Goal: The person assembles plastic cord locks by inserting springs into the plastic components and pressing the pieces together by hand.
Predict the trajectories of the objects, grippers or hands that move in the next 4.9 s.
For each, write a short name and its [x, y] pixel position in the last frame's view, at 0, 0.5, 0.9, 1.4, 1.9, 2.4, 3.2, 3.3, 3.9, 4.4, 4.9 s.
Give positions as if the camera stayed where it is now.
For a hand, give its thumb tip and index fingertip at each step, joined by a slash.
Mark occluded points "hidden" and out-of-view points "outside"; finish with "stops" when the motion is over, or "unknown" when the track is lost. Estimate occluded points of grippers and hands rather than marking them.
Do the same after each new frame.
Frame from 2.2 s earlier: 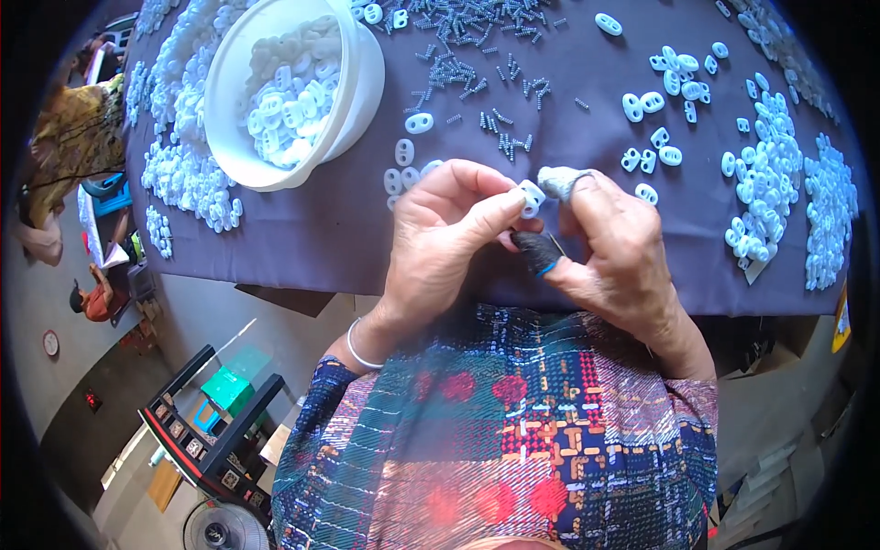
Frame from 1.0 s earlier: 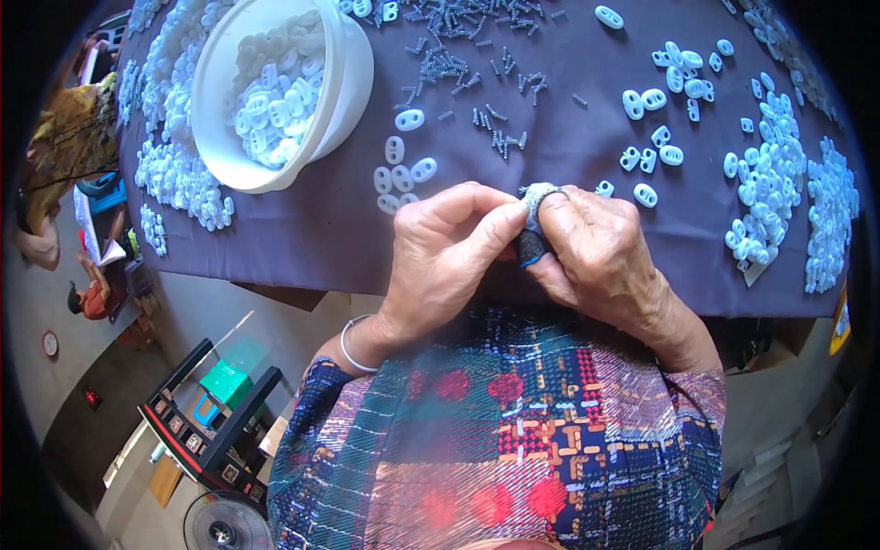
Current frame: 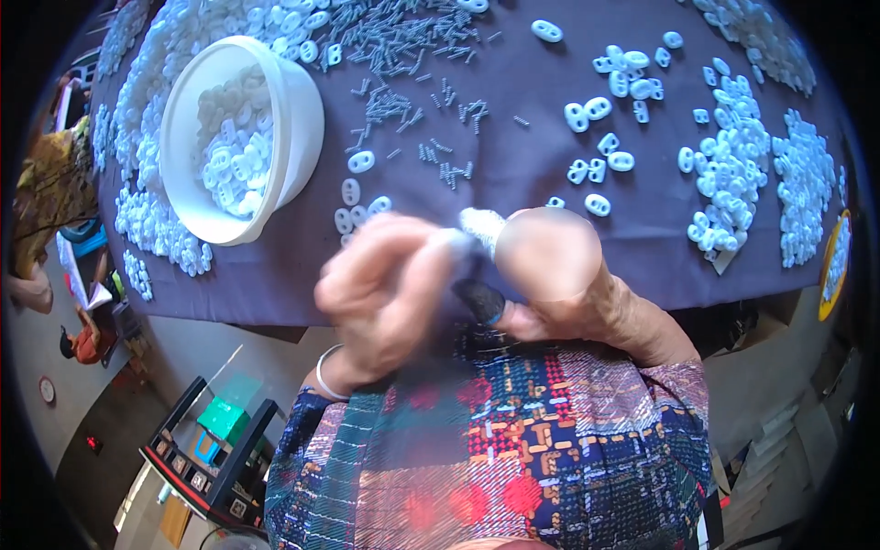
small white plastic plunger: [577, 170] [577, 170] [579, 172] [572, 213] hidden hidden hidden [536, 217] [500, 225] [499, 221] [487, 211]
left hand: [433, 239]/[432, 235] [197, 182]/[174, 168] [391, 233]/[378, 220] [392, 203]/[381, 189] [397, 203]/[389, 193] [420, 209]/[427, 192] [473, 214]/[463, 193] [473, 217]/[462, 195] stops
right hand: [495, 272]/[486, 214] [611, 197]/[604, 157] [608, 181]/[611, 152] [597, 212]/[591, 188] [567, 232]/[548, 195] [580, 216]/[559, 189] [541, 231]/[532, 196] [538, 225]/[530, 191] [531, 224]/[522, 211] [546, 226]/[524, 216] [532, 216]/[514, 210]

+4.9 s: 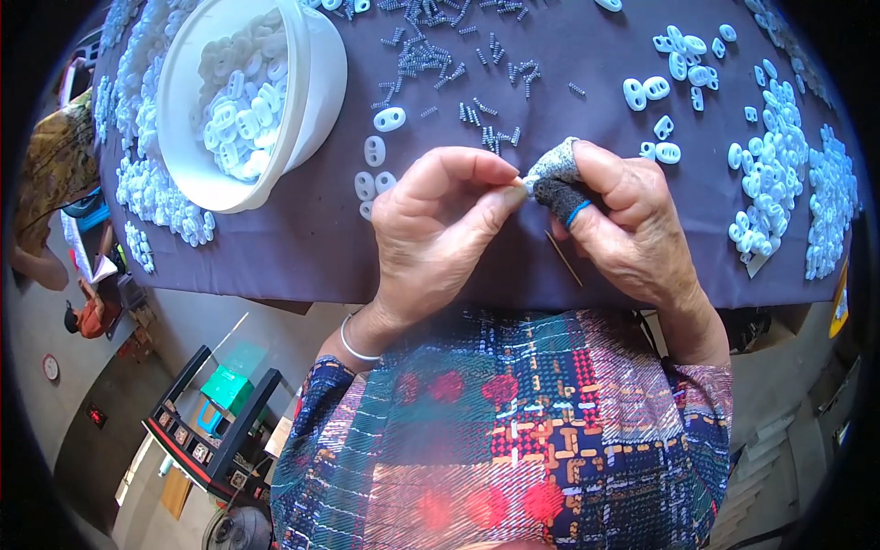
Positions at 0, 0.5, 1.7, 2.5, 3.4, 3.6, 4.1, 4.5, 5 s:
white oval cord lock housing: [415, 165] [415, 165] [415, 165] [419, 160] [488, 196] [500, 198] [511, 208] stops
small white plastic plunger: [531, 184] [537, 180] [530, 187] [551, 188] [554, 191] [552, 196] [552, 197] [552, 206] [547, 205]
small metal spring: [524, 184] [530, 183] hidden [538, 182] [540, 188] [537, 192] [537, 196] [536, 204] [532, 205]
left hand: [516, 195]/[503, 169] [516, 190]/[504, 155] [523, 193]/[513, 192] [420, 166]/[404, 151] [482, 199]/[486, 179] [485, 200]/[489, 188] [502, 208]/[502, 182] [502, 203]/[502, 173] [505, 205]/[503, 184]
right hand: [573, 195]/[554, 186] [565, 192]/[543, 186] [560, 207]/[551, 202] [574, 203]/[564, 195] [578, 205]/[563, 196] [574, 208]/[559, 198] [571, 212]/[563, 201] [570, 220]/[567, 211] [569, 223]/[567, 213]

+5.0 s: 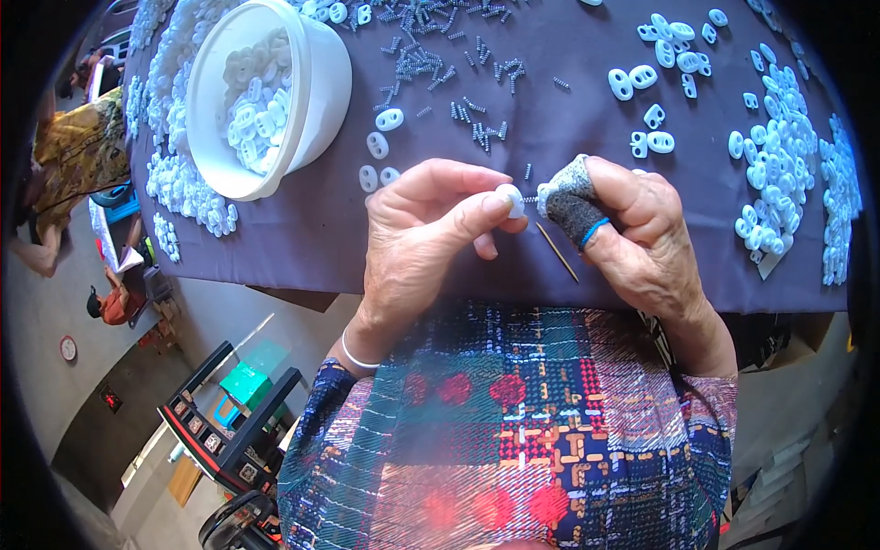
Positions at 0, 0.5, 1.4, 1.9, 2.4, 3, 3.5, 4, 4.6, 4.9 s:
white oval cord lock housing: [510, 201] [515, 204] [523, 209] [527, 207] [526, 195] [528, 209] [532, 213] [526, 213] [525, 216] [499, 228]
left hand: [500, 197]/[500, 179] [506, 201]/[504, 186] [519, 206]/[514, 194] [524, 206]/[517, 187] [508, 194]/[504, 178] [506, 204]/[509, 196] [511, 210]/[519, 211] [513, 213]/[520, 212] [517, 214]/[522, 211] [476, 223]/[482, 221]
right hand: [565, 216]/[564, 207] [578, 233]/[566, 210] [578, 240]/[559, 219] [580, 228]/[560, 218] [542, 234]/[553, 204] [525, 240]/[548, 213] [532, 240]/[552, 215] [530, 236]/[543, 213] [526, 257]/[544, 224] [536, 258]/[529, 203]

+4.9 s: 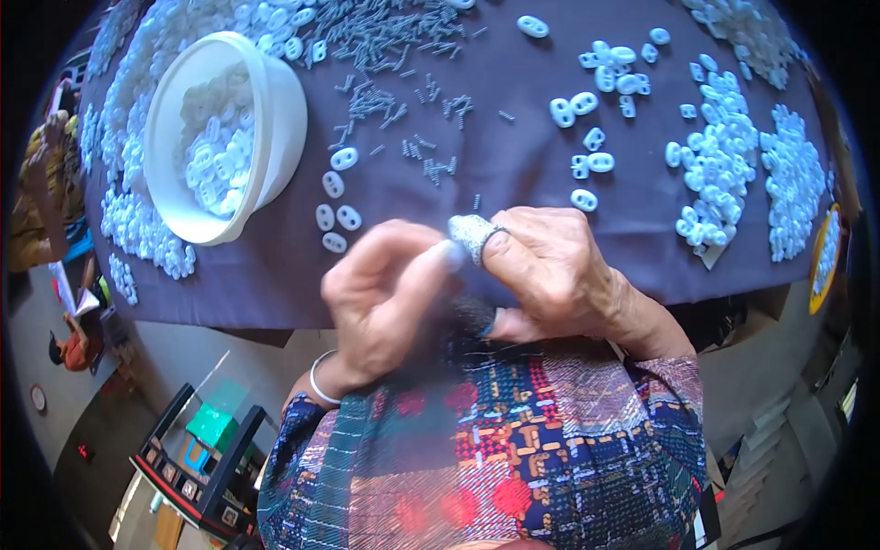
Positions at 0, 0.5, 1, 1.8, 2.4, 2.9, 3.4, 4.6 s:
white oval cord lock housing: [452, 254] [184, 191] hidden hidden hidden hidden hidden hidden
small white plastic plunger: [580, 166] [580, 166] [587, 168] hidden hidden [551, 212] [469, 209] [476, 205]
small metal spring: [477, 201] [477, 201] [477, 201] [477, 201] [477, 201] [484, 185] hidden [470, 214]
left hand: [431, 252]/[437, 250] [180, 202]/[167, 193] [439, 227]/[437, 219] [443, 213]/[437, 203] [411, 201]/[406, 186] [470, 191]/[463, 178] [473, 218]/[465, 202] [458, 220]/[454, 206]
right hand: [488, 278]/[479, 229] [611, 185]/[598, 146] [610, 182]/[610, 149] [612, 238]/[616, 185] [625, 232]/[626, 204] [597, 222]/[570, 194] [516, 223]/[493, 199] [518, 220]/[502, 198]

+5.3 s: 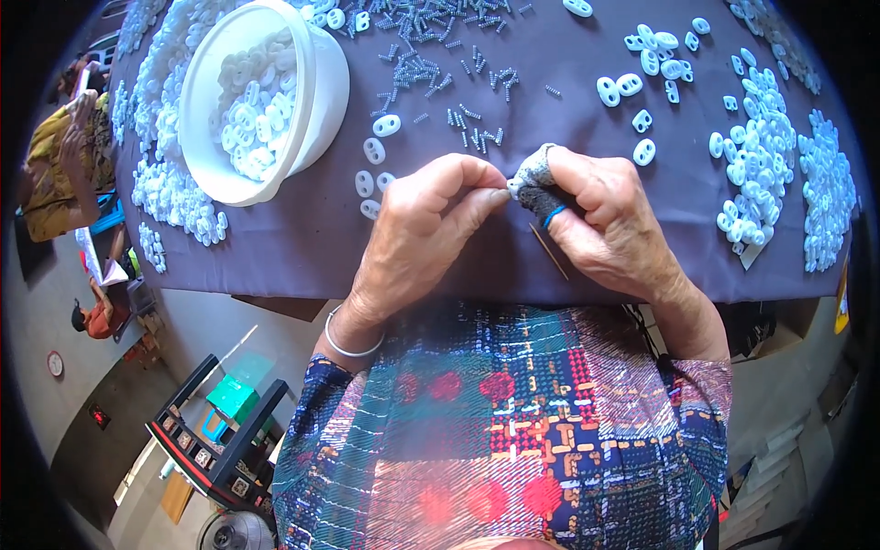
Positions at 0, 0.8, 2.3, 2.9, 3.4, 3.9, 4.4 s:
small white plastic plunger: [514, 187] [515, 174] [530, 172] [614, 126] [572, 160] [565, 162] [558, 175]
small metal spring: [506, 190] hidden [512, 182] [613, 135] [584, 154] [558, 172] [535, 187]
white oval cord lock housing: [386, 183] [386, 183] [386, 183] [386, 183] [386, 183] [386, 183] [395, 152]
left hand: [496, 200]/[492, 183] [500, 182]/[499, 173] [502, 173]/[504, 174] [530, 213]/[523, 196] [554, 175]/[545, 161] [554, 188]/[540, 173] [405, 172]/[378, 171]
right hand: [558, 217]/[543, 189] [540, 186]/[534, 187] [548, 183]/[543, 181] [635, 142]/[607, 117] [601, 183]/[580, 168] [587, 189]/[572, 166] [575, 185]/[566, 169]

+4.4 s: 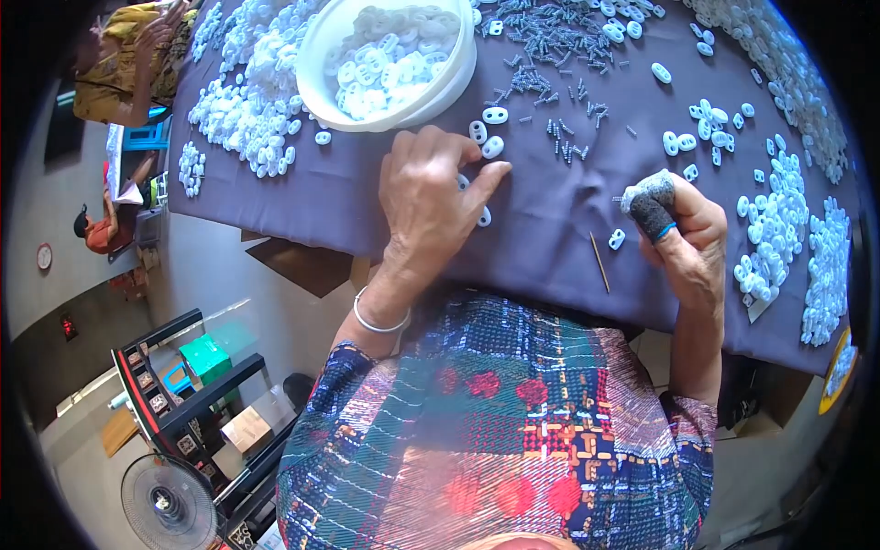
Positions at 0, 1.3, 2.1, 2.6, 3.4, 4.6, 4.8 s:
small white plastic plunger: [627, 201] [619, 211] [600, 216] [603, 217] [604, 215] [582, 214] [578, 214]
small metal spring: [616, 199] [608, 209] [588, 221] [592, 221] [591, 219] [573, 220] [572, 221]
white oval cord lock housing: [492, 147] [545, 214] [567, 222] [553, 213] [562, 244] [559, 220] [562, 220]
left hand: [491, 169]/[469, 159] [538, 219]/[530, 204] [558, 213]/[565, 198] [540, 234]/[558, 215] [553, 253]/[558, 236] [554, 217]/[553, 209] [557, 219]/[555, 211]
right hand: [640, 210]/[632, 199] [638, 231]/[628, 214] [613, 232]/[612, 229] [617, 238]/[614, 227] [618, 241]/[613, 227] [605, 233]/[598, 225] [607, 238]/[594, 225]

